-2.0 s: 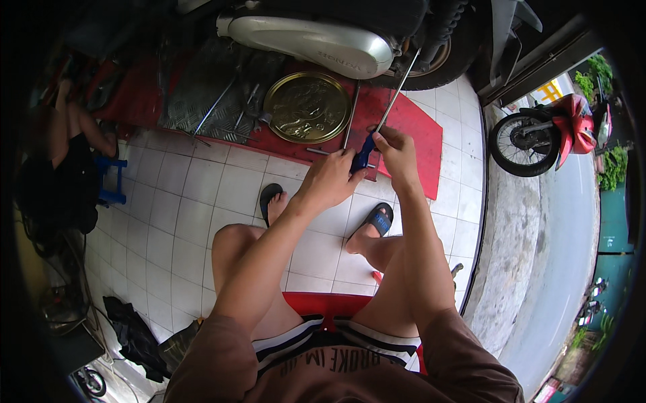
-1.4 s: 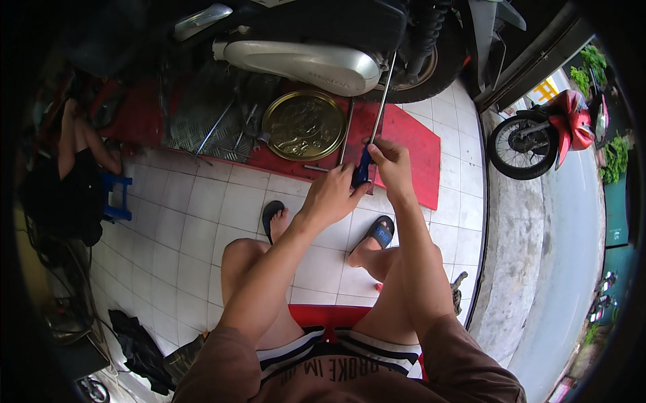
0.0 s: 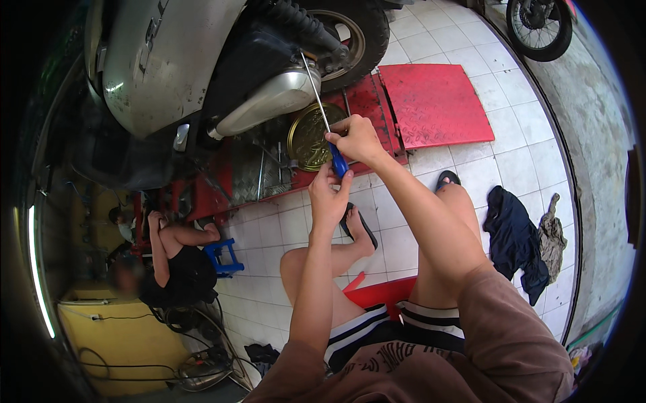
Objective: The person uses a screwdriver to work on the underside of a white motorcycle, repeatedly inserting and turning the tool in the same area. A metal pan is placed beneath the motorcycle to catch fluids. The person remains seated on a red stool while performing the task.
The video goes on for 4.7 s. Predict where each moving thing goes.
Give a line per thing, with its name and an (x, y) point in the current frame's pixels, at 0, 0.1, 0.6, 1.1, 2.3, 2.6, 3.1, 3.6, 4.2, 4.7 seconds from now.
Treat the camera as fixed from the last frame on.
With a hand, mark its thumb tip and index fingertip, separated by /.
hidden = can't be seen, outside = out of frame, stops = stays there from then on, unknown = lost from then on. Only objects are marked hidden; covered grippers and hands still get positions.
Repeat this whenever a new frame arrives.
long screwdriver with blue handle: (328, 129) (329, 128) (325, 132) (327, 128) (323, 124) (324, 124) (317, 124) stops
left hand: (349, 172)/(339, 161) (347, 172)/(339, 162) (348, 174)/(338, 166) (350, 173)/(340, 163) (349, 175)/(338, 164) (348, 174)/(338, 163) (325, 175)/(339, 169) (304, 179)/(324, 172) (320, 176)/(341, 174) (315, 173)/(336, 177)
right hand: (329, 135)/(332, 130) (328, 135)/(331, 131) (327, 138)/(330, 134) (329, 136)/(333, 130) (327, 135)/(329, 131) (327, 135)/(329, 130) (323, 135)/(313, 137) (317, 144)/(301, 143) (317, 137)/(304, 141) (316, 134)/(309, 140)

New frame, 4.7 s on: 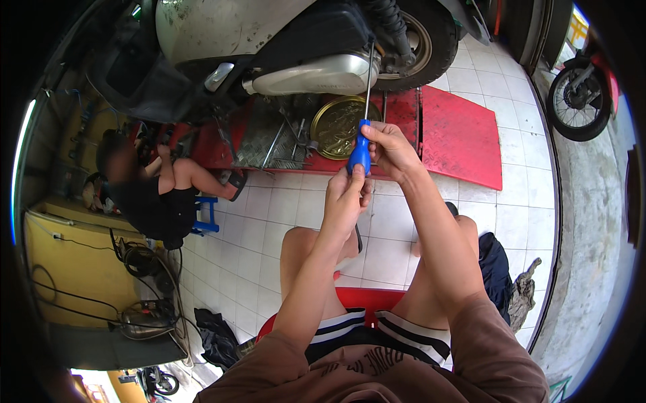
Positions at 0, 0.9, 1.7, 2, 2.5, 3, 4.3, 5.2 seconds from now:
left hand: (354, 162)/(369, 173) (341, 162)/(360, 173) (351, 169)/(367, 182) (332, 168)/(360, 179) (347, 170)/(373, 185) (348, 167)/(375, 184) (343, 167)/(375, 181) (349, 165)/(374, 178)
right hand: (365, 126)/(354, 128) (363, 133)/(349, 131) (367, 126)/(362, 132) (354, 137)/(345, 134) (363, 130)/(359, 135) (367, 134)/(360, 134) stops

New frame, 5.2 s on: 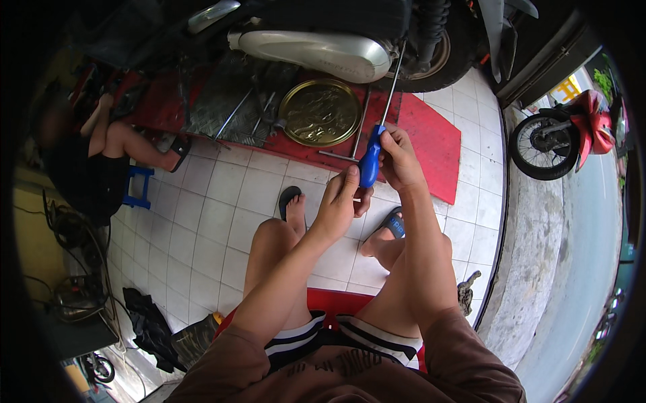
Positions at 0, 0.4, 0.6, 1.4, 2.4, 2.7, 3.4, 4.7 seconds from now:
long screwdriver with blue handle: (383, 122) (377, 123) (371, 122) (376, 121) (381, 124) (381, 122) (396, 120) (394, 111)
left hand: (347, 164)/(369, 183) (350, 161)/(365, 172) (339, 161)/(364, 167) (341, 163)/(358, 155) (363, 170)/(375, 169) (351, 163)/(373, 174) (378, 161)/(378, 160) (348, 151)/(366, 151)
right hand: (379, 135)/(369, 132) (372, 136)/(362, 132) (373, 133)/(362, 129) (375, 134)/(362, 130) (380, 132)/(371, 133) (384, 132)/(371, 130) (415, 41)/(414, 37) (423, 43)/(419, 39)

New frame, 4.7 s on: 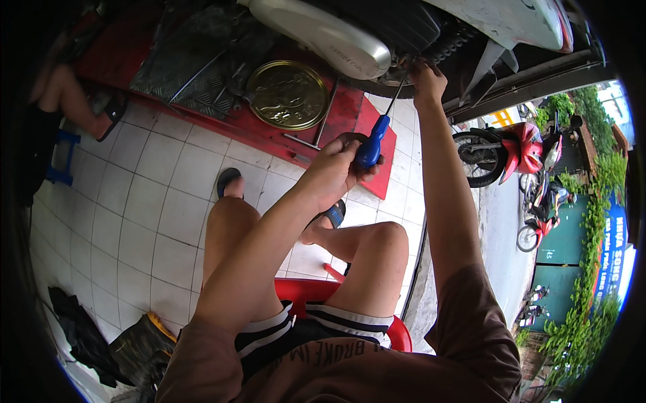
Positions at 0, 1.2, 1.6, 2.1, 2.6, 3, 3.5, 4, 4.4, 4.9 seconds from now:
long screwdriver with blue handle: (388, 112) (383, 114) (376, 110) (371, 111) (376, 116) (391, 120) (398, 116) (394, 132) (389, 124) (383, 121)
left hand: (357, 140)/(371, 143) (368, 157)/(364, 163) (362, 155)/(359, 159) (355, 156)/(351, 158) (360, 161)/(354, 162) (387, 177)/(375, 169) (397, 161)/(395, 173) (383, 178)/(379, 184) (375, 172)/(370, 178) (369, 168)/(364, 174)

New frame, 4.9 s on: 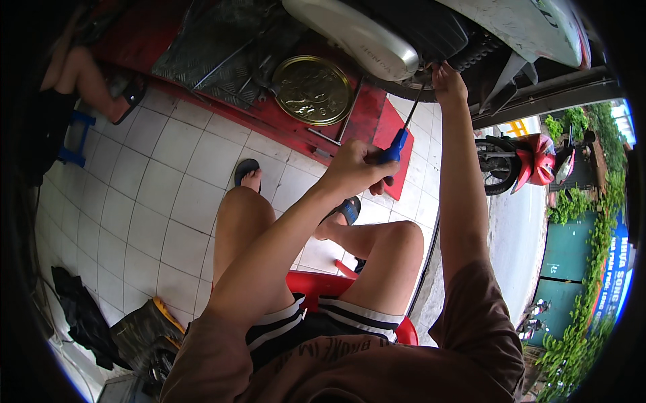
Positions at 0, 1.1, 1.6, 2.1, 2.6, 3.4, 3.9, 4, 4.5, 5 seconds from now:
long screwdriver with blue handle: (407, 123) (350, 138) (363, 159) (359, 153) (352, 149) (354, 152) (374, 149) (377, 150) (371, 165) (365, 159)
left hand: (394, 167)/(388, 173) (349, 168)/(337, 173) (346, 201)/(335, 187) (349, 201)/(328, 201) (352, 202)/(331, 196) (352, 203)/(334, 195) (364, 195)/(349, 182) (361, 193)/(350, 181) (346, 168)/(361, 156) (371, 185)/(364, 171)
right hand: (442, 60)/(441, 60) (353, 132)/(344, 132) (361, 158)/(350, 158) (361, 152)/(351, 153) (354, 153)/(346, 155) (356, 154)/(348, 156) (362, 152)/(357, 150) (364, 153)/(359, 150) (367, 153)/(350, 156) (355, 159)/(345, 163)

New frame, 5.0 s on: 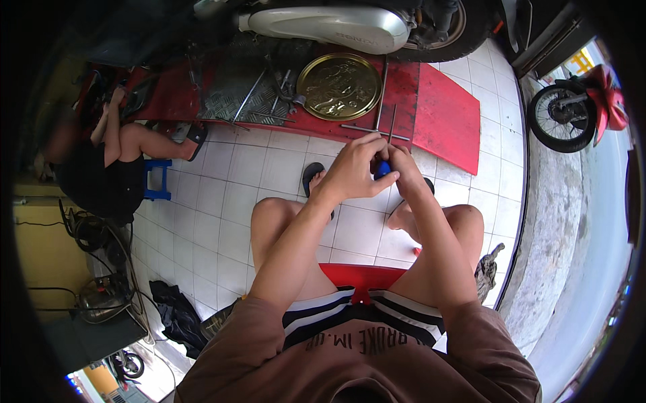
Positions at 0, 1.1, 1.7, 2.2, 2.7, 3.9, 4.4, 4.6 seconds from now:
long screwdriver with blue handle: (388, 147) (375, 159) (394, 179) (405, 173) (403, 112) (427, 56) stops
left hand: (391, 175)/(380, 162) (390, 206)/(383, 199) (413, 206)/(413, 208) (423, 196)/(420, 191) (413, 172)/(408, 171) (431, 129)/(417, 136) stops
right hand: (384, 148)/(375, 154) (378, 162)/(382, 157) (392, 169)/(392, 171) (410, 172)/(407, 175) (397, 123)/(393, 122) (425, 58)/(415, 61) stops

